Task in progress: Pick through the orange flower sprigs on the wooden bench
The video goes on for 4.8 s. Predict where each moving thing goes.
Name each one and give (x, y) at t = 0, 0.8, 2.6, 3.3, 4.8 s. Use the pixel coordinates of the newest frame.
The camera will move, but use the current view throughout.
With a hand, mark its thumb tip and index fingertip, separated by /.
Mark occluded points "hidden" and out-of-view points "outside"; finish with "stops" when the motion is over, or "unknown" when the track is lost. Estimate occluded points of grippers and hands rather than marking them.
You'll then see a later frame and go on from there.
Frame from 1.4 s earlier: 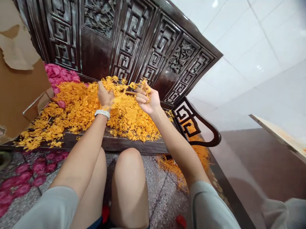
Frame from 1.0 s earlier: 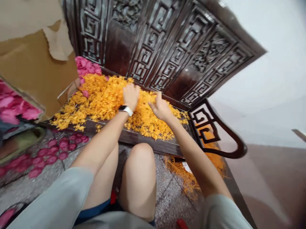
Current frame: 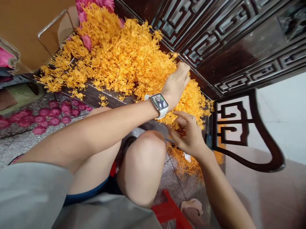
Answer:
orange flower sprig: hidden (208, 96) outside outside (199, 80)
left hand: (188, 89)/(192, 79) (160, 50)/(154, 53) unknown
right hand: (169, 127)/(171, 112) (202, 94)/(194, 91) outside unknown

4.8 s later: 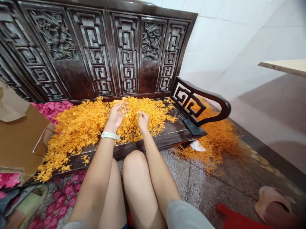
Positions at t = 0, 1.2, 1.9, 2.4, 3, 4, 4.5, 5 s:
orange flower sprig: (124, 107) (116, 113) (117, 114) (117, 112) (124, 111) (114, 113) (125, 112) (128, 110)
left hand: (123, 104)/(124, 99) (118, 110)/(113, 106) (117, 106)/(115, 104) unknown

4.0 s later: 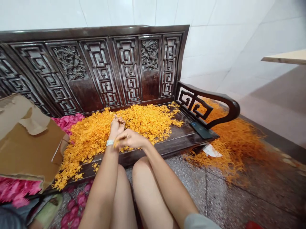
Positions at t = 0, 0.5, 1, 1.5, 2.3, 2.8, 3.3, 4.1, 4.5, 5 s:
orange flower sprig: (120, 121) (129, 119) (132, 117) (119, 116) (141, 123) (132, 122) (139, 121) (137, 124) (131, 122) (129, 124)
left hand: (120, 114)/(118, 113) (125, 109)/(128, 110) (138, 117)/(133, 115) (130, 118)/(126, 114) (141, 120)/(140, 118) (132, 117)/(132, 115) (138, 116)/(142, 115) (139, 118)/(139, 118) (134, 119)/(132, 119) (130, 119)/(128, 119)
right hand: (113, 149)/(114, 148) (135, 113)/(137, 113) (136, 116)/(137, 116) (143, 118)/(149, 110) (139, 122)/(143, 120) (147, 128)/(148, 129) (165, 112)/(160, 113) (133, 124)/(136, 120) (133, 122)/(134, 127) (131, 127)/(133, 134)

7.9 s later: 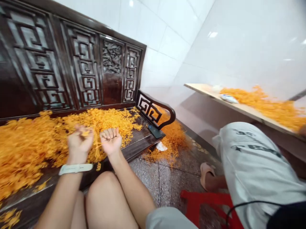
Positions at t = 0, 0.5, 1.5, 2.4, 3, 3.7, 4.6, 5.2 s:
orange flower sprig: (94, 141) (82, 129) (92, 128) (94, 127) (96, 126) (81, 125) (74, 126) (75, 129)
left hand: (87, 127)/(79, 127) (79, 117)/(77, 119) (96, 118)/(90, 122) (98, 118)/(91, 121) (99, 119)/(95, 122) (89, 117)/(85, 121) (84, 120)/(84, 121) (83, 125)/(82, 130)
right hand: (117, 125)/(116, 134) (107, 129)/(110, 128) (89, 131)/(96, 128) (94, 130)/(92, 128) (101, 127)/(101, 125) (93, 129)/(97, 123) (109, 119)/(101, 126) (84, 144)/(85, 145)

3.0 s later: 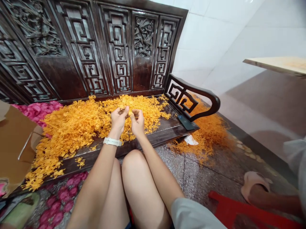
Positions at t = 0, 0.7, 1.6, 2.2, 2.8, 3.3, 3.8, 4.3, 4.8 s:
orange flower sprig: (127, 113) (115, 111) (110, 111) (111, 115) (128, 119) (115, 116) (111, 113) (107, 114) (125, 118)
left hand: (131, 107)/(127, 110) (122, 105)/(118, 108) (118, 107)/(118, 108) (116, 112)/(116, 115) (127, 119)/(128, 123) (120, 109)/(121, 111) (108, 103)/(110, 101) (102, 100)/(112, 103) (129, 118)/(125, 122)
right hand: (131, 114)/(132, 113) (126, 115)/(129, 110) (139, 106)/(132, 114) (120, 126)/(120, 128) (123, 117)/(125, 121) (138, 109)/(128, 111) (124, 116)/(131, 106) (125, 115)/(125, 115) (140, 109)/(144, 109)

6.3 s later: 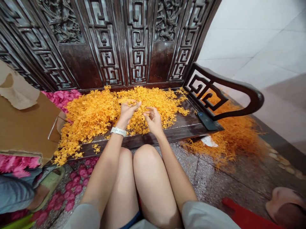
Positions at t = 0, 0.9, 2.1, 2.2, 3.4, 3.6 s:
orange flower sprig: (135, 106) (142, 110) (139, 108) (141, 112) (136, 107) (123, 102)
left hand: (143, 101)/(136, 102) (141, 112)/(147, 106) (146, 103)/(148, 101) (149, 105)/(150, 103) (135, 98)/(137, 100) (123, 99)/(123, 100)
right hand: (142, 113)/(145, 109) (156, 107)/(155, 109) (149, 111)/(151, 107) (147, 112)/(149, 110) (141, 118)/(144, 120) (167, 163)/(159, 167)

